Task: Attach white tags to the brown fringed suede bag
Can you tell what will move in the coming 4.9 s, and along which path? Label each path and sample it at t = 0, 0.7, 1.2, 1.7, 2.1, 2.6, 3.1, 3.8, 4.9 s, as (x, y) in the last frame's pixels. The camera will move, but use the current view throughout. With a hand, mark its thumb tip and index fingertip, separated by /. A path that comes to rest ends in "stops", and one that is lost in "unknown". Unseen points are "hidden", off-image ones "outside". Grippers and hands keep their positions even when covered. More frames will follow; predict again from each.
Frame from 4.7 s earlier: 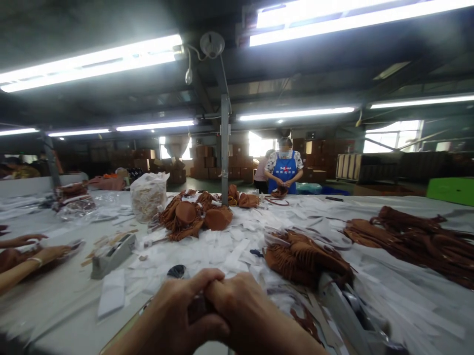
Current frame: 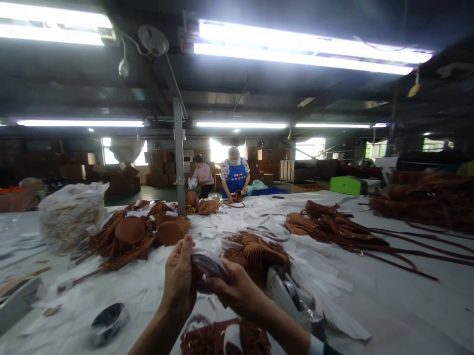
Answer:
plastic-wrapped coiled bag strap: (207, 270) (198, 268) (160, 264) (161, 272) (162, 279) (187, 290) (193, 280) (220, 269) (225, 299)
left hand: (194, 235)/(194, 246) (211, 242)/(205, 246) (169, 238)/(166, 243) unknown
right hand: (205, 281)/(208, 277) (236, 266)/(237, 270) (249, 301)/(247, 308) (261, 298)/(257, 296) (251, 298)/(249, 289) (207, 260)/(216, 276) (200, 283)/(204, 287) (223, 275)/(227, 278) (223, 305)/(225, 293)

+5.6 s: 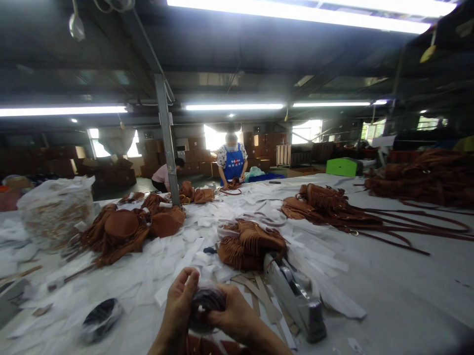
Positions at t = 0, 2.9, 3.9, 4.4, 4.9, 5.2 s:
plastic-wrapped coiled bag strap: (205, 307) (210, 334) (199, 354) outside outside outside
white paper tag strip: hidden (258, 289) hidden hidden outside outside
left hand: (199, 270)/(196, 278) (205, 325)/(206, 337) (187, 340)/outside (179, 354)/outside outside outside
right hand: (206, 317)/(207, 310) (265, 294)/(265, 298) outside outside outside outside

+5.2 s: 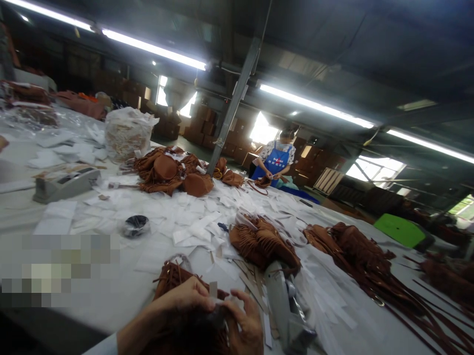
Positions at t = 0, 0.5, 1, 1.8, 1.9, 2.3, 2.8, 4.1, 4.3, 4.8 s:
plastic-wrapped coiled bag strap: (209, 316) (209, 319) (201, 315) (203, 318) (203, 319) (206, 325) (204, 319) (224, 317) (225, 317) (227, 315)
white paper tag strip: (214, 294) (217, 306) (210, 303) (211, 310) (211, 311) (210, 318) (202, 309) (217, 312) (219, 311) (221, 309)
left hand: (215, 304)/(204, 312) (212, 310)/(201, 314) (211, 295)/(202, 304) (216, 290)/(206, 306) (216, 296)/(207, 309) (206, 324)/(208, 307) (210, 316)/(209, 314) (219, 315)/(217, 314) (221, 315)/(218, 314) (225, 312)/(220, 312)
right hand: (228, 306)/(220, 304) (219, 302)/(222, 299) (209, 316)/(208, 298) (209, 322)/(208, 311) (212, 319)/(209, 308) (220, 319)/(220, 300) (218, 311)/(208, 317) (315, 321)/(311, 335) (324, 323)/(316, 329) outside

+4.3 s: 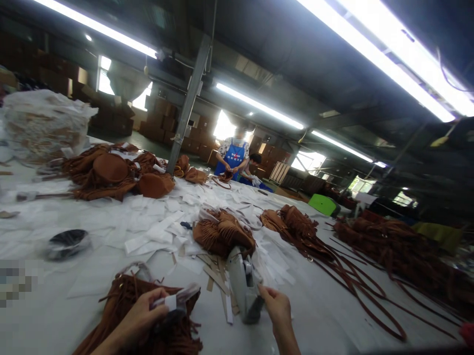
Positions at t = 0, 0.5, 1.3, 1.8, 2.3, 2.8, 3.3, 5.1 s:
plastic-wrapped coiled bag strap: (176, 306) (178, 303) (165, 306) (157, 308) (156, 305) (161, 303) (157, 338) hidden
white paper tag strip: (170, 303) (172, 299) (165, 305) (159, 306) (156, 303) (162, 301) hidden hidden
left hand: (171, 305)/(170, 306) (175, 301)/(172, 303) (164, 310)/(163, 308) (155, 311)/(156, 311) (150, 290)/(146, 306) (155, 289)/(159, 295) (154, 321)/(168, 320) unknown
right hand: (262, 282)/(259, 289) (265, 306)/(260, 311) (168, 307)/(162, 321) (160, 305)/(154, 330) (157, 309)/(152, 325) (166, 307)/(161, 317) (172, 324)/(170, 311) unknown

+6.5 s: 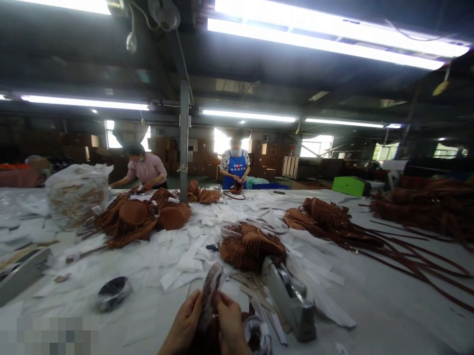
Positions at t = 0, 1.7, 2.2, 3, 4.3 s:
brown fringed suede bag: (210, 335) (215, 345) (216, 342) (226, 346) (235, 353)
left hand: (205, 292)/(207, 304) (199, 302)/(200, 309) (203, 307)/(201, 301) (211, 330)/(212, 339) (216, 313)/(216, 323)
right hand: (213, 289)/(207, 294) (203, 304)/(203, 305) (216, 306)/(211, 305) (219, 312)/(219, 306) (229, 308)/(222, 309)

